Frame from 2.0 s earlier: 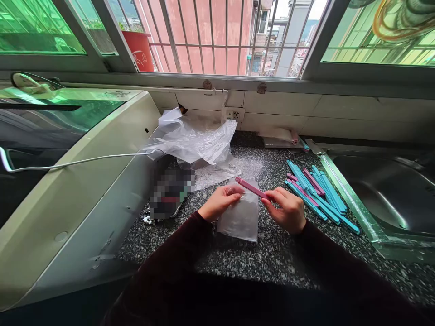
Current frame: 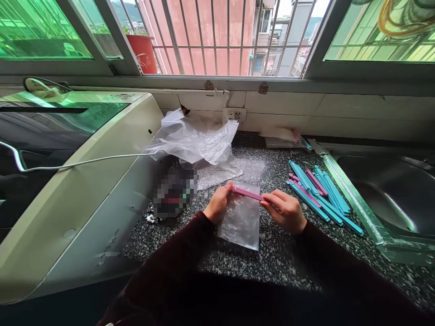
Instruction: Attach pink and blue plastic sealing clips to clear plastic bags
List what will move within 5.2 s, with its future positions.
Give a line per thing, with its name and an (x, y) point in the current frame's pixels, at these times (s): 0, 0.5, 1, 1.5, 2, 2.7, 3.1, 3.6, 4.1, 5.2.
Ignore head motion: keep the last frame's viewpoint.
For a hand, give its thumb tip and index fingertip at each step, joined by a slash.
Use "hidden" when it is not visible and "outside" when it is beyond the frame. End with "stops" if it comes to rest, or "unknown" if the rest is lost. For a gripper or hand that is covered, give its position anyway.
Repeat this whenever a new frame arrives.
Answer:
pink sealing clip: (247, 193) (247, 192) (248, 192) (250, 192) (250, 192) (269, 195) (270, 196) (269, 195) (271, 195) (274, 196)
left hand: (234, 179)/(240, 194) (233, 179)/(238, 194) (234, 178)/(236, 192) (233, 177)/(235, 191) (232, 176)/(233, 189) (228, 175)/(230, 185) (228, 175)/(230, 185) (230, 176)/(233, 186) (232, 176)/(237, 187) (245, 195)/(247, 195)
right hand: (262, 201)/(259, 198) (263, 201)/(260, 196) (265, 201)/(261, 197) (265, 201)/(264, 196) (268, 200)/(266, 196) (269, 198)/(269, 196) (269, 199)/(270, 197) (266, 199)/(267, 196) (269, 198)/(269, 197) (270, 198)/(269, 195)

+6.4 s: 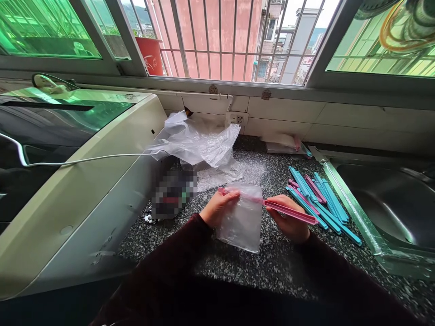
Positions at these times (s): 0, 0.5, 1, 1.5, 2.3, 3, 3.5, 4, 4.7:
pink sealing clip: (268, 203) (267, 202) (261, 201) (253, 198) (250, 198) (247, 199) (246, 197) (246, 199) (248, 208)
small folded clear plastic bag: (241, 220) (243, 220) (243, 220) (242, 223) (241, 225) (240, 226) (239, 224) (237, 226) (235, 236)
left hand: (241, 192)/(239, 196) (245, 195)/(243, 200) (245, 196)/(245, 199) (246, 197)/(247, 201) (247, 200)/(248, 201) (248, 202)/(248, 202) (248, 198)/(247, 198) (246, 192)/(241, 199) (250, 203)/(244, 208)
right hand: (268, 207)/(266, 203) (270, 207)/(269, 201) (270, 207)/(270, 205) (265, 206)/(261, 202) (262, 206)/(257, 203) (261, 207)/(256, 205) (261, 207)/(257, 205) (259, 210)/(254, 206) (254, 217)/(255, 220)

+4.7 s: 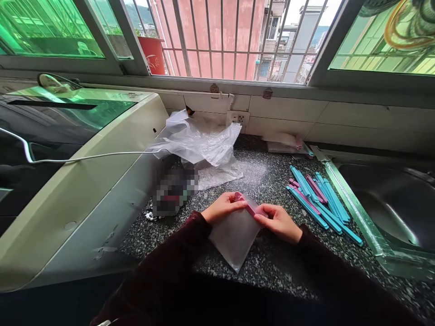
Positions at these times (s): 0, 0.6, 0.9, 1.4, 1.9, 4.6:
pink sealing clip: (247, 206) (248, 207) (250, 205) (257, 200) (247, 191) hidden
small folded clear plastic bag: (235, 235) (235, 233) (238, 233) (251, 227) (245, 213) hidden
left hand: (250, 202)/(244, 207) (248, 198)/(244, 205) (249, 197)/(245, 205) (254, 214)/(251, 213) (240, 187)/(236, 190) unknown
right hand: (253, 215)/(255, 219) (253, 214)/(256, 219) (255, 211)/(257, 215) (263, 203)/(263, 209) (255, 213)/(259, 215) (232, 162)/(233, 167)

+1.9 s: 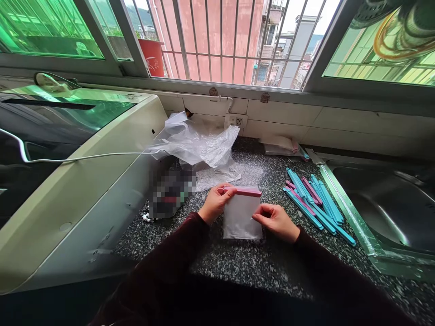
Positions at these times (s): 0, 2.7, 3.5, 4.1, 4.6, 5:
pink sealing clip: (245, 192) hidden (293, 144) stops
small folded clear plastic bag: (243, 215) hidden (280, 143) stops
large clear plastic bag: hidden (211, 153) (262, 221) (261, 225) (272, 192) (253, 214)
right hand: (253, 214)/(257, 216) (230, 163)/(231, 168) (283, 202)/(279, 202) (265, 195)/(265, 198) (326, 188)/(324, 191) (315, 269)/(299, 265)

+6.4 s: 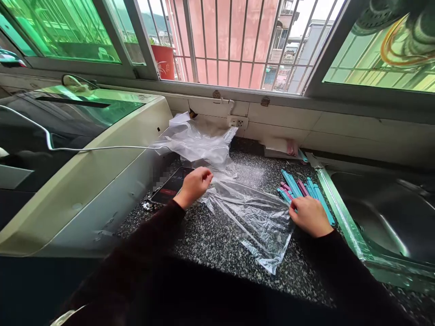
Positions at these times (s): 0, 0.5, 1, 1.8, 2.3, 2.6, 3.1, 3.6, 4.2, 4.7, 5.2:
large clear plastic bag: (250, 217) (248, 228) (248, 223) (244, 237) (236, 233) (232, 223) (230, 206) (223, 204) (221, 205) (226, 208) (232, 210)
left hand: (212, 177)/(212, 180) (209, 240)/(213, 225) (206, 245)/(209, 227) (223, 285)/(232, 283) (204, 252)/(207, 255) (200, 214)/(198, 218) (202, 224)/(192, 201) (203, 224)/(206, 219) (195, 225)/(197, 212) (199, 226)/(199, 213) (210, 244)/(214, 231)
right hand: (290, 204)/(294, 211) (239, 182)/(241, 184) (239, 173)/(240, 174) (300, 226)/(294, 222) (291, 284)/(285, 280) (267, 217)/(276, 227) (260, 190)/(262, 196) (259, 208)/(260, 209) (253, 207)/(256, 209) (257, 210)/(263, 215) (266, 219)/(274, 222)

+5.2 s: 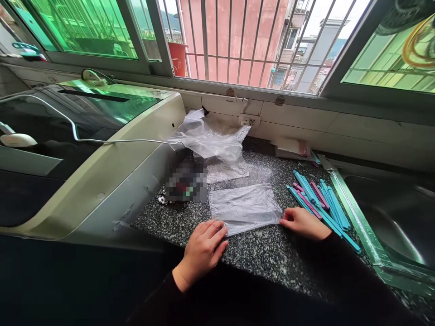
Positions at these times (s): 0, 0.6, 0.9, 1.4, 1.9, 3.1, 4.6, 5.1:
large clear plastic bag: (245, 208) (245, 208) (244, 210) (246, 210) (253, 218) (270, 224) (256, 218) (257, 198)
left hand: (225, 241)/(229, 228) (226, 243)/(231, 233) (233, 262)/(232, 241) (216, 254)/(223, 246) (231, 237)/(236, 237) (250, 222)/(248, 231) (258, 238)/(258, 230) (249, 191)/(246, 195)
right hand: (280, 219)/(288, 223) (275, 221)/(275, 220) (276, 218)/(278, 224) (242, 237)/(245, 240) (267, 247)/(264, 244) (290, 230)/(293, 243) (281, 207)/(277, 205) (284, 204)/(272, 193)

